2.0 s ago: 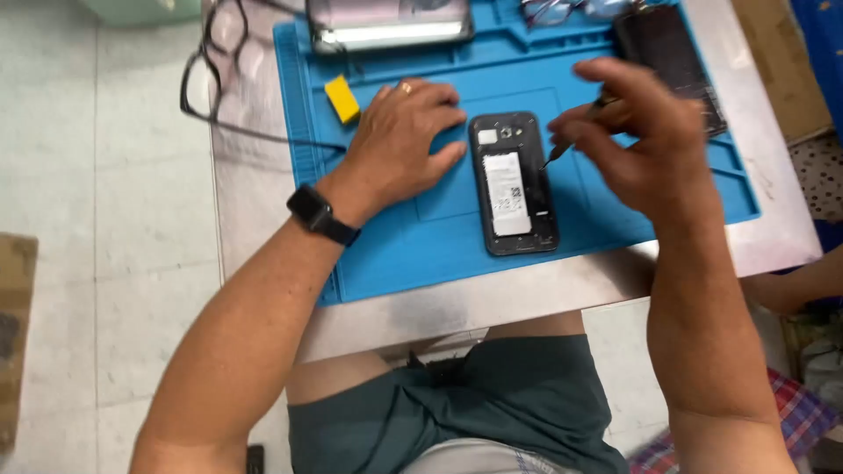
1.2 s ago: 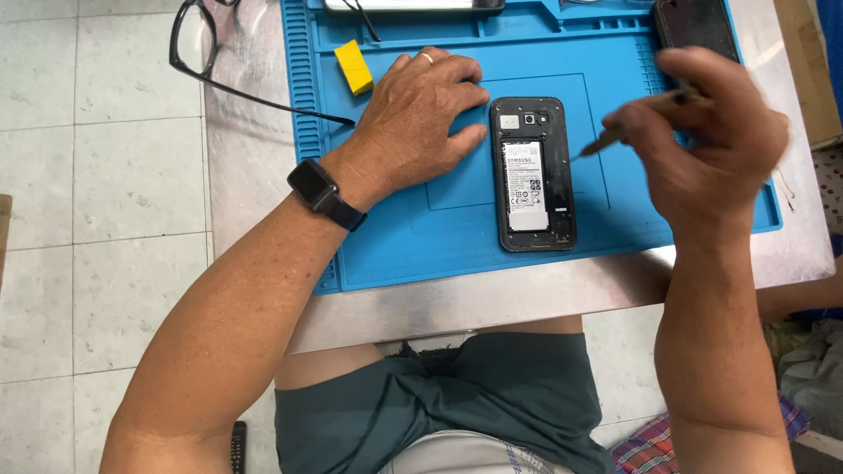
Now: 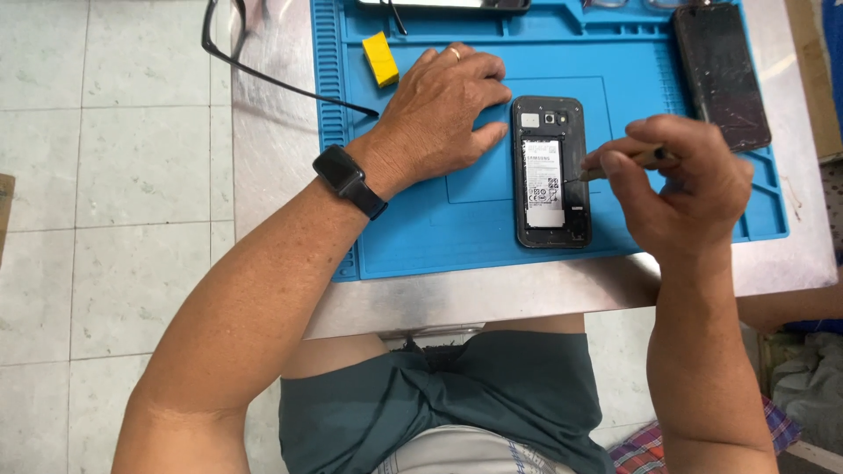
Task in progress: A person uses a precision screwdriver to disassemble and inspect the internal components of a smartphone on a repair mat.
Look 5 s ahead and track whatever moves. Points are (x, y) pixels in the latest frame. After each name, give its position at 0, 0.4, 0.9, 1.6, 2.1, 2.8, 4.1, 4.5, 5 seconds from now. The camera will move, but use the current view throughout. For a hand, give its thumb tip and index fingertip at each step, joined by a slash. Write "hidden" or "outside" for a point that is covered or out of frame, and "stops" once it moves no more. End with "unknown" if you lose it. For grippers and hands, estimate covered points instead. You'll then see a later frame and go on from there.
right hand: (609, 149)/(636, 133) (615, 147)/(629, 118) (611, 149)/(664, 104) (638, 139)/(688, 108) (638, 138)/(687, 108) (608, 121)/(613, 107) (634, 136)/(610, 112) (635, 135)/(623, 90) (592, 133)/(620, 78)

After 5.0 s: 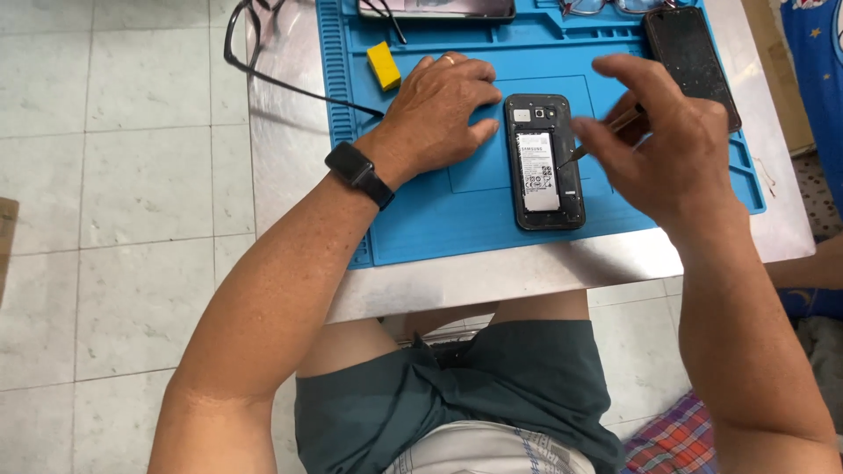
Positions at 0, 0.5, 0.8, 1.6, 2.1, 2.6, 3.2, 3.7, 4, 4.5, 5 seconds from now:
gold precision screwdriver: (601, 136) (611, 144) (611, 155) (607, 150) (617, 154) (621, 154) (622, 151) (620, 137) (597, 139) (630, 146) (664, 187)
left hand: (495, 122)/(496, 108) (487, 126)/(489, 103) (489, 131)/(494, 107) (558, 222)/(573, 121) (553, 214)/(556, 106) (552, 240)/(564, 121) (552, 241)/(564, 125) (537, 171)/(550, 102) (528, 163)/(546, 100) (525, 171)/(544, 108) (524, 176)/(538, 121)
right hand: (577, 122)/(599, 70) (595, 147)/(589, 69) (592, 151)/(579, 88) (589, 144)/(603, 90) (607, 154)/(602, 84) (598, 155)/(595, 86) (598, 150)/(606, 85) (602, 132)/(634, 57) (587, 136)/(584, 74) (627, 127)/(645, 84) (698, 159)/(708, 137)

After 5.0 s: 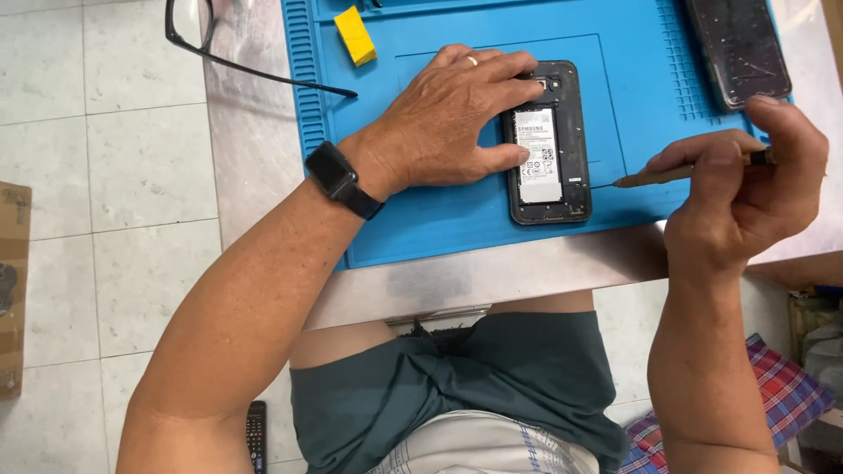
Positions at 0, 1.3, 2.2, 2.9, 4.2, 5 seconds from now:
gold precision screwdriver: (685, 171) (640, 152) (634, 163) (647, 157) (648, 159) (644, 176)
left hand: (522, 155)/(539, 90) (522, 156)/(540, 90) (529, 154)/(544, 86) (529, 153)/(544, 88) (526, 151)/(542, 88) (531, 118)/(537, 52)
right hand: (730, 136)/(746, 108) (637, 130)/(629, 79) (647, 167)/(618, 83) (662, 141)/(643, 87) (641, 151)/(654, 75) (619, 170)/(606, 102)

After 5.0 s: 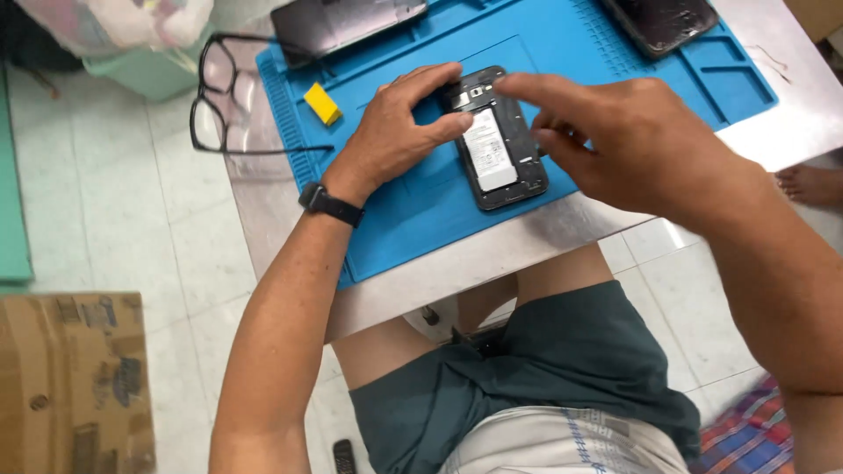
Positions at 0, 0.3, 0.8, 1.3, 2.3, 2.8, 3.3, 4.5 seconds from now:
gold precision screwdriver: (562, 137) (559, 131) (562, 121) (557, 124) (611, 138) (608, 151) (604, 161) (564, 151)
left hand: (466, 119)/(459, 67) (464, 111)/(459, 66) (462, 120)/(459, 83) stops
right hand: (545, 139)/(503, 89) (546, 134)/(500, 74) (548, 131)/(519, 83) (540, 139)/(519, 92) (617, 106)/(627, 71) (616, 120)/(627, 100) (613, 134)/(625, 128) (524, 150)/(545, 122)

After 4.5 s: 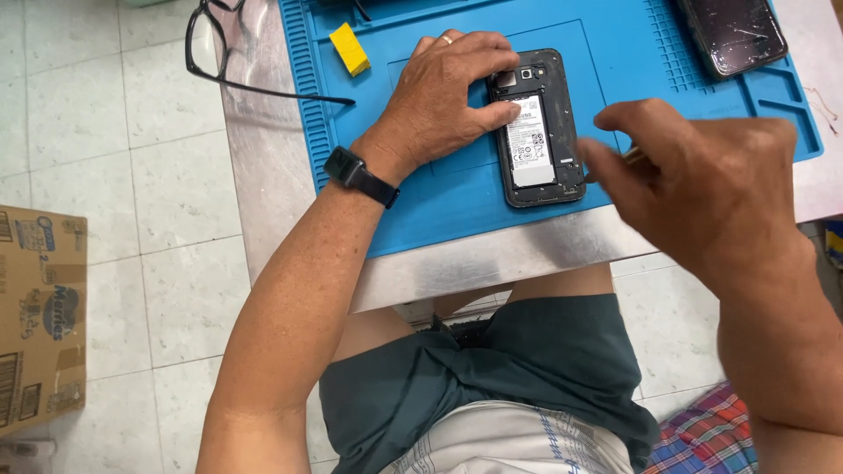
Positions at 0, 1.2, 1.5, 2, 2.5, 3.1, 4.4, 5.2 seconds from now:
gold precision screwdriver: (624, 161) (613, 157) hidden hidden hidden (621, 160) (654, 159) (631, 168)
left hand: (512, 106)/(518, 62) (516, 109)/(518, 64) (518, 113)/(518, 70) (528, 115)/(521, 75) (526, 115)/(518, 76) (511, 112)/(514, 70) stops
right hand: (579, 150)/(611, 124) (604, 159)/(583, 96) (610, 167)/(577, 113) (606, 180)/(571, 98) (604, 152)/(583, 99) (597, 171)/(577, 116) (625, 160)/(652, 84) (615, 155)/(644, 112)

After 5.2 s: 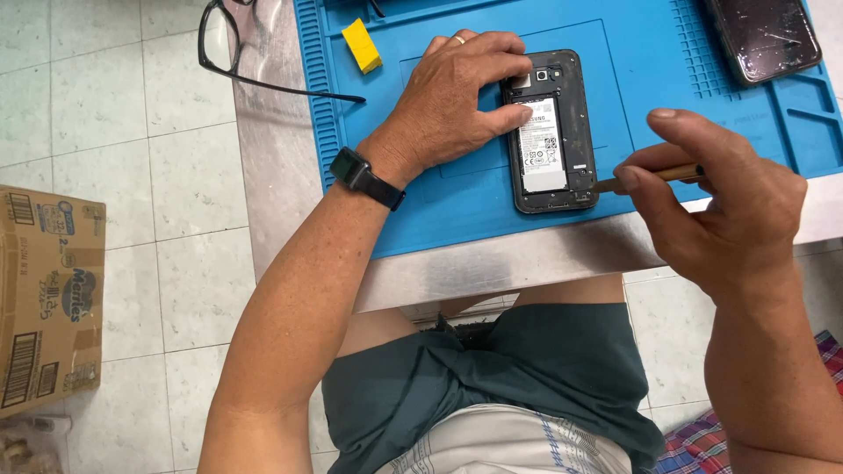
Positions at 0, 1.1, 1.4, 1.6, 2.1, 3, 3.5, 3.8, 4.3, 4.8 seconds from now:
gold precision screwdriver: (645, 179) hidden hidden (619, 168) (610, 173) (593, 183) (620, 165) (618, 167) (613, 168) (603, 178)
right hand: (630, 164)/(662, 121) (588, 144)/(609, 105) (595, 151)/(559, 115) (598, 167)/(576, 121) (583, 157)/(567, 130) (565, 189)/(550, 138) (578, 170)/(589, 103) (578, 166)/(584, 119) (590, 176)/(570, 128) (578, 191)/(553, 120)

